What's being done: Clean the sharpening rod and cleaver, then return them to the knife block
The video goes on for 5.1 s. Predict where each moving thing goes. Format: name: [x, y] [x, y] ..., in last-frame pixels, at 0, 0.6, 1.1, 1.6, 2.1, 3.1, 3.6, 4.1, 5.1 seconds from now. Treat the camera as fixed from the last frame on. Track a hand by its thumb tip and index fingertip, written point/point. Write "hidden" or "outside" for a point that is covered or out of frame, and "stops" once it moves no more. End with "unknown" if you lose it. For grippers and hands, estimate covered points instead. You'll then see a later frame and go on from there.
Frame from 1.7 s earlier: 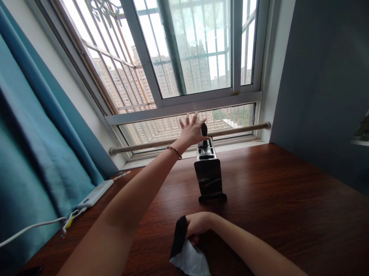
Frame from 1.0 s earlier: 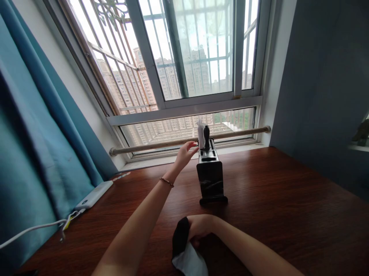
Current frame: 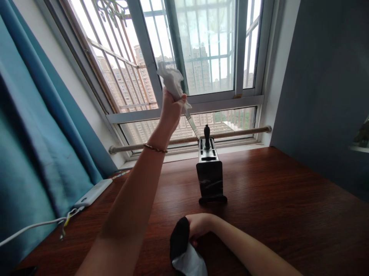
cleaver with white-wrapped handle: [184, 110] [155, 178] [199, 213] [199, 241] [199, 245] [186, 250] [186, 250] [187, 254] [185, 254]
black and white cleaning cloth: [185, 248] [165, 210] [212, 224] [214, 255] [217, 252] [221, 234] [227, 228] [231, 236] [234, 225]
left hand: [185, 98]/[177, 89] [116, 191]/[103, 182] [164, 273]/[169, 227] outside outside outside outside outside outside
right hand: [186, 249]/[181, 241] [175, 206]/[171, 196] [209, 217]/[213, 207] [212, 250]/[213, 240] [217, 244]/[218, 233] [222, 227]/[221, 216] [228, 214]/[226, 211] [224, 223]/[223, 215] [229, 215]/[230, 204]

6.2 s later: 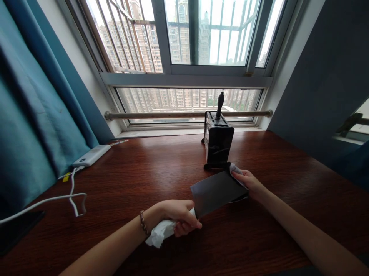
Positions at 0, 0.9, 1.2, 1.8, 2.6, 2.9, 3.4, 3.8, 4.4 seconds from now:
cleaver with white-wrapped handle: [203, 199] [202, 201] [201, 199] [190, 212] [190, 214] [197, 206] [202, 202] [203, 202] [191, 214]
black and white cleaning cloth: [238, 180] [248, 170] [242, 168] [211, 198] [210, 201] [218, 188] [233, 178] [237, 171] [211, 198]
right hand: [232, 173]/[229, 177] [248, 162]/[248, 161] [243, 173]/[242, 181] [210, 218]/[203, 195] [209, 218]/[199, 199] [215, 199]/[212, 180] [223, 185]/[221, 171] [244, 167]/[240, 164] [213, 217]/[208, 209]

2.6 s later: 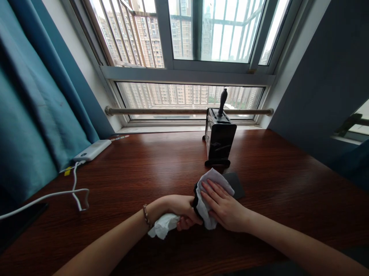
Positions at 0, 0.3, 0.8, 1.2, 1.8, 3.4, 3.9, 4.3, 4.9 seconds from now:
cleaver with white-wrapped handle: [193, 207] [200, 200] [205, 196] [205, 196] [194, 207] [204, 196] [207, 197] [207, 197] [210, 198]
black and white cleaning cloth: [212, 195] [220, 184] [235, 174] [238, 167] [214, 192] [237, 170] [239, 168] [238, 168] [245, 167]
left hand: [202, 228]/[191, 218] [201, 227]/[192, 216] [202, 227]/[192, 216] [201, 225]/[191, 216] [201, 226]/[192, 217] [182, 193]/[188, 191] [193, 206]/[187, 198] [196, 202]/[189, 199] [202, 200]/[195, 203]
right hand: [212, 212]/[201, 193] [217, 194]/[214, 176] [225, 180]/[223, 167] [245, 164]/[241, 161] [216, 211]/[210, 202] [237, 171]/[234, 173] [238, 173]/[237, 171] [238, 172]/[237, 171] [243, 164]/[244, 163]

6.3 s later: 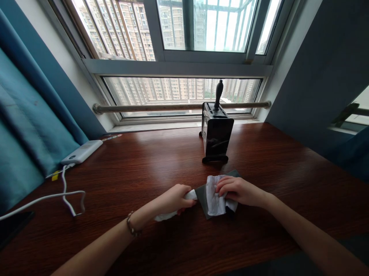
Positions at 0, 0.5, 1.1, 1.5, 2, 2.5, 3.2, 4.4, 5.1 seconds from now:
cleaver with white-wrapped handle: [202, 196] [207, 197] [198, 196] [206, 198] [208, 196] [202, 197] [207, 196] [194, 195] [207, 197]
black and white cleaning cloth: [219, 195] [229, 173] [207, 197] [221, 180] [232, 171] [214, 185] [236, 177] [209, 189] [233, 179]
right hand: [224, 195]/[222, 201] [236, 173]/[230, 172] [215, 214]/[204, 203] [225, 185]/[221, 183] [236, 170]/[236, 171] [216, 197]/[209, 192] [231, 172]/[232, 178] [217, 211]/[207, 210] [237, 189]/[244, 193]

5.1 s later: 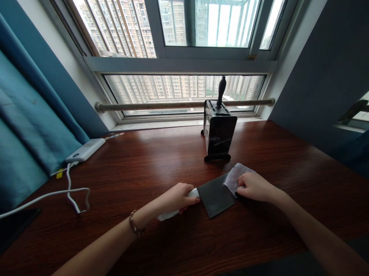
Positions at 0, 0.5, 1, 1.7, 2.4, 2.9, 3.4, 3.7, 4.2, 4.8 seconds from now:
black and white cleaning cloth: [236, 178] [247, 173] [235, 174] [249, 175] [248, 181] [251, 180] [253, 176] [254, 173] [248, 180] [248, 179]
right hand: [240, 188]/[247, 192] [244, 176]/[250, 182] [236, 175]/[231, 181] [237, 180]/[232, 167] [244, 186]/[248, 181] [245, 185]/[249, 181] unknown

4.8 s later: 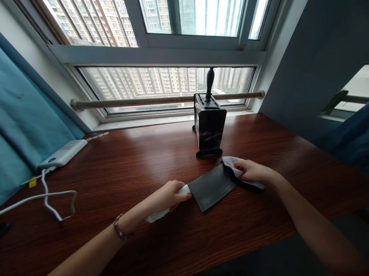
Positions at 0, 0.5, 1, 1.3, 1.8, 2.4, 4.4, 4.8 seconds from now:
black and white cleaning cloth: [239, 172] [239, 172] [241, 166] [238, 163] [216, 189] [220, 170] [239, 162] [231, 172]
right hand: [241, 177]/[239, 174] [238, 176]/[238, 175] [245, 171]/[241, 171] [234, 166]/[233, 163] [214, 203]/[202, 185] [223, 172]/[216, 168] [242, 146]/[227, 149] [230, 154]/[227, 156]

